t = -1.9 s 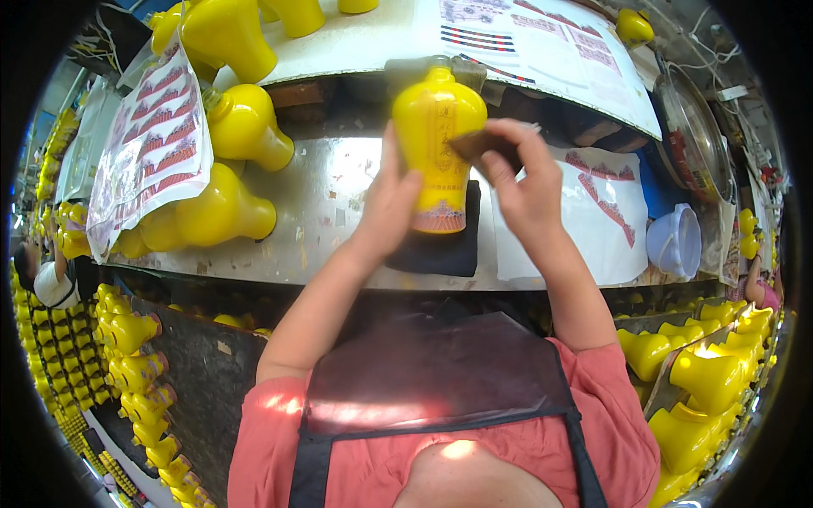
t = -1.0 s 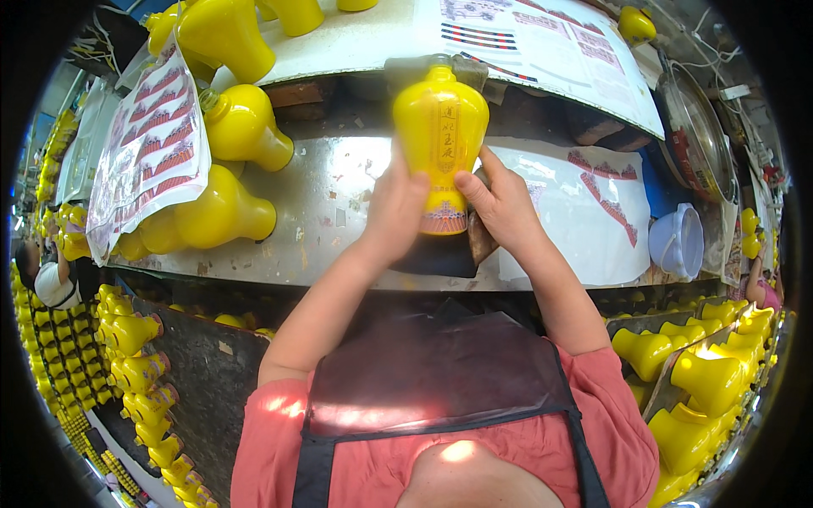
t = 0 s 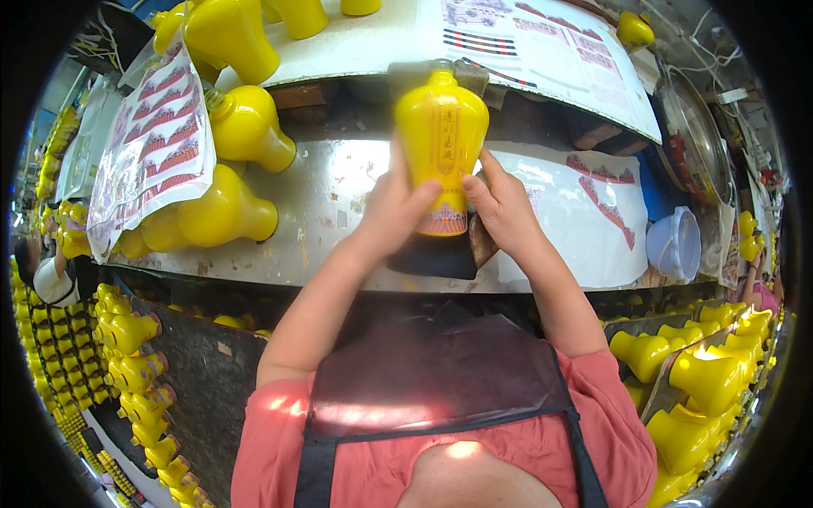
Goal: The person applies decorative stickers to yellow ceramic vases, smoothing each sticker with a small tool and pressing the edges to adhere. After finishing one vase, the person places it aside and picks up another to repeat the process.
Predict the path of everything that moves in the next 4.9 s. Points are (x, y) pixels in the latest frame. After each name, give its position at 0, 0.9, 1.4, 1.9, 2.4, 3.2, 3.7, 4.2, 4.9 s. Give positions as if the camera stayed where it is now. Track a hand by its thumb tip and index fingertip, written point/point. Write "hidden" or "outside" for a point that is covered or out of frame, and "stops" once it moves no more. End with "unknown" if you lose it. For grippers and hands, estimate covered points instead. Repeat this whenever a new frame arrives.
brown flat squeegee: (481, 241) (504, 159) (431, 219) (494, 113) (489, 192) (486, 195) (489, 194) (480, 195) (491, 183)
left hand: (439, 181)/(407, 127) (436, 179)/(403, 123) (424, 177)/(401, 127) (441, 147)/(406, 91) (431, 99)/(427, 89) (418, 93)/(427, 90) (436, 139)/(436, 99) (447, 133)/(430, 87) (433, 96)/(427, 92)
right hand: (454, 175)/(470, 143) (511, 143)/(506, 135) (450, 227)/(447, 215) (509, 106)/(504, 93) (463, 135)/(460, 96) (452, 146)/(445, 104) (448, 142)/(447, 92) (450, 124)/(461, 87) (464, 103)/(457, 96)

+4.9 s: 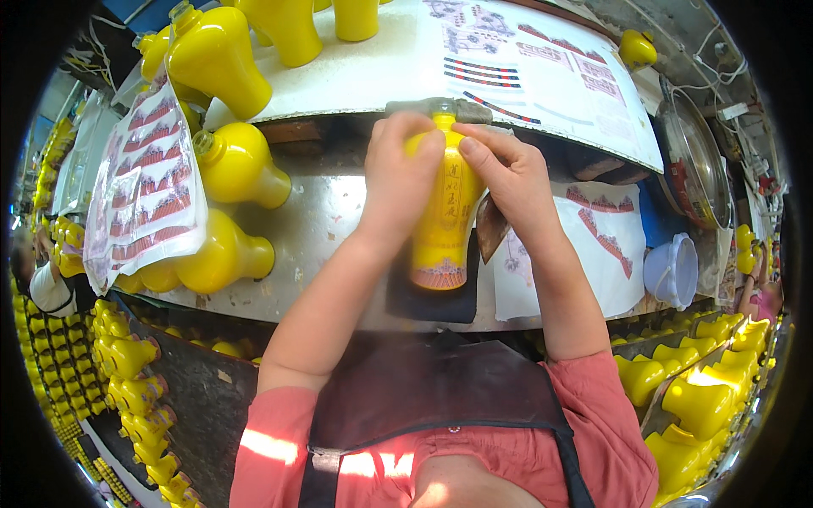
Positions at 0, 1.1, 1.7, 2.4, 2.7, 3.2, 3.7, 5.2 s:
brown flat squeegee: (490, 229) (506, 222) (465, 112) (463, 127) (466, 120) (445, 158) hidden (473, 153)
left hand: (432, 136)/(426, 130) (424, 149)/(426, 132) (429, 162)/(424, 128) (453, 177)/(404, 111) (446, 139)/(428, 116) (419, 116)/(428, 113) (410, 140)/(440, 130) (464, 215)/(409, 134)
right hand: (465, 146)/(457, 135) (493, 123)/(470, 136) (466, 117)/(454, 91) (467, 116)/(461, 91) (468, 115)/(463, 88) (462, 200)/(457, 188) (434, 301)/(426, 295) (474, 149)/(479, 126)

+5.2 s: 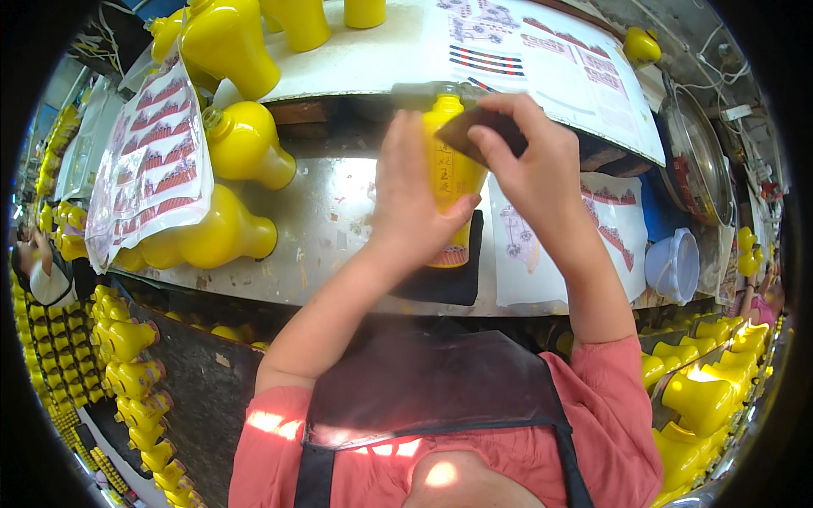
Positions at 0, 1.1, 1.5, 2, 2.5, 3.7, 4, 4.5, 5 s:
yellow ceramic vase: (448, 178) (453, 178) (455, 177) (450, 179) (448, 175) (444, 178) (443, 176) (437, 166) (438, 173)
brown flat squeegee: (476, 133) (479, 127) (478, 103) (466, 100) (457, 212) (468, 131) (469, 199) (421, 245) (528, 305)
left hand: (467, 197)/(414, 116) (466, 186)/(422, 120) (474, 198)/(417, 118) (448, 157)/(414, 111) (398, 117)/(428, 109) (427, 224)/(399, 162) (439, 249)/(414, 171) (435, 249)/(397, 176) (441, 244)/(401, 174)
right hand: (477, 130)/(483, 107) (479, 110)/(498, 97) (473, 100)/(483, 77) (474, 91)/(473, 72) (478, 224)/(471, 216) (484, 149)/(481, 134) (473, 229)/(474, 209) (449, 262)/(437, 250) (534, 263)/(531, 257)

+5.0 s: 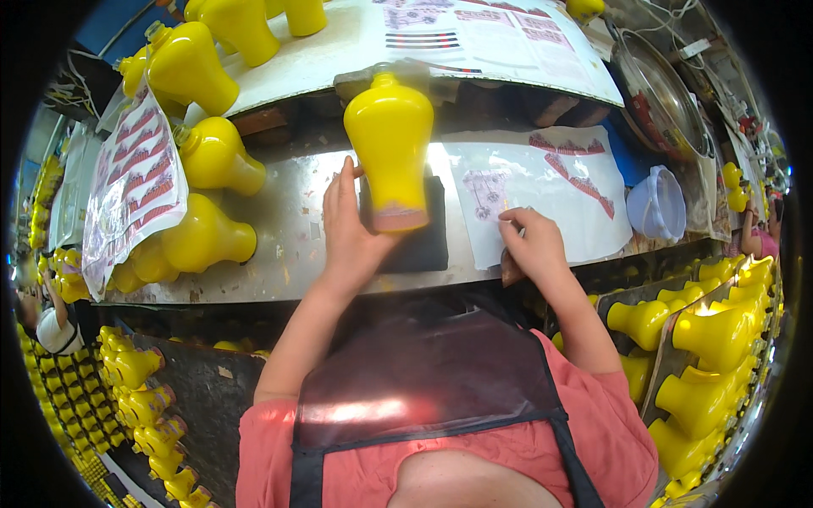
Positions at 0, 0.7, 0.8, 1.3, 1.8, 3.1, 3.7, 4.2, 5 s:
brown flat squeegee: (511, 268) (507, 291) (510, 298) hidden hidden (566, 280) (479, 169) (462, 170) (441, 171)
purple flower sticker: (486, 197) (483, 207) (486, 213) (539, 208) (519, 213) (532, 239) (423, 70) (395, 140) (396, 149)
left hand: (407, 218)/(356, 157) (409, 222)/(360, 156) (410, 222)/(360, 158) (410, 221)/(360, 158) (414, 220)/(360, 158) (419, 221)/(370, 155) (410, 227)/(359, 154) (403, 140)/(359, 102) (405, 184)/(351, 129)
right hand: (507, 224)/(504, 219) (511, 251)/(506, 224) (516, 258)/(510, 229) (553, 227)/(552, 204) (523, 262)/(512, 235) (544, 232)/(539, 239) (456, 113)/(435, 100) (421, 204)/(407, 172) (403, 119)/(427, 90)

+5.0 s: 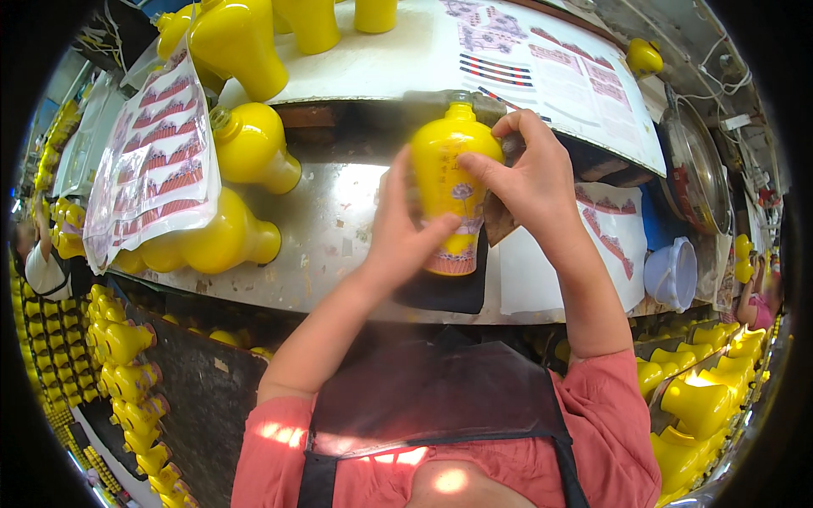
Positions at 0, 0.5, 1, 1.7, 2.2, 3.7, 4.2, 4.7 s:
brown flat squeegee: (498, 218) (498, 225) (498, 272) (489, 269) (486, 255) (503, 267) (489, 270) (489, 271)
left hand: (455, 221)/(407, 149) (459, 216)/(409, 147) (430, 206)/(406, 153) (430, 206)/(402, 153) (457, 205)/(450, 137) (438, 210)/(402, 150) (449, 216)/(405, 145) (449, 215)/(406, 144)
right hand: (472, 156)/(500, 131) (475, 168)/(464, 126) (477, 219)/(503, 153) (479, 212)/(502, 152) (470, 202)/(501, 145) (477, 209)/(494, 155) (469, 210)/(496, 155) (469, 211)/(495, 155)

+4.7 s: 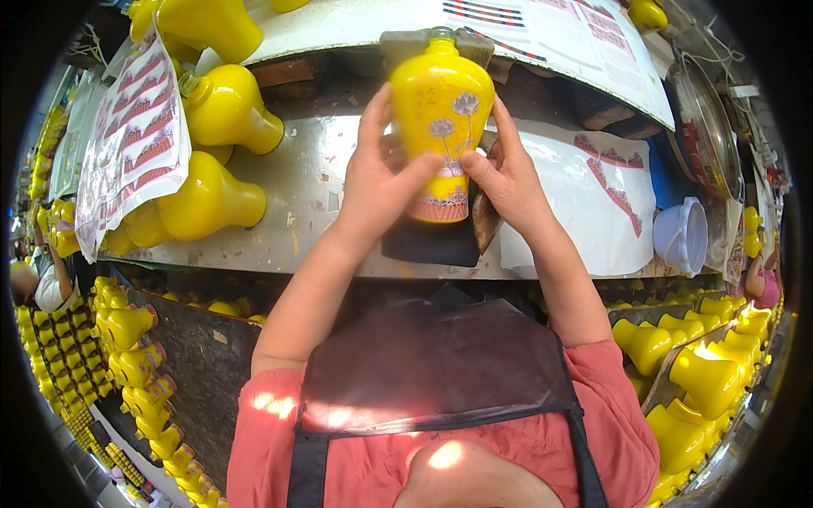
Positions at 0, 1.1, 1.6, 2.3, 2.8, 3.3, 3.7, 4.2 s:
brown flat squeegee: (485, 221) (501, 192) (489, 190) (489, 188) (497, 195) (494, 213) (492, 110) (453, 210)
left hand: (438, 160)/(388, 88) (449, 161)/(392, 81) (456, 156)/(427, 80) (459, 152)/(424, 73) (452, 148)/(424, 75) (441, 147)/(420, 75) (456, 159)/(421, 71) (429, 132)/(386, 73)
right hand: (460, 155)/(487, 98) (466, 128)/(489, 76) (457, 126)/(485, 75) (455, 128)/(483, 76) (467, 139)/(489, 78) (463, 166)/(491, 94) (501, 115)/(495, 90) (476, 222)/(462, 221)

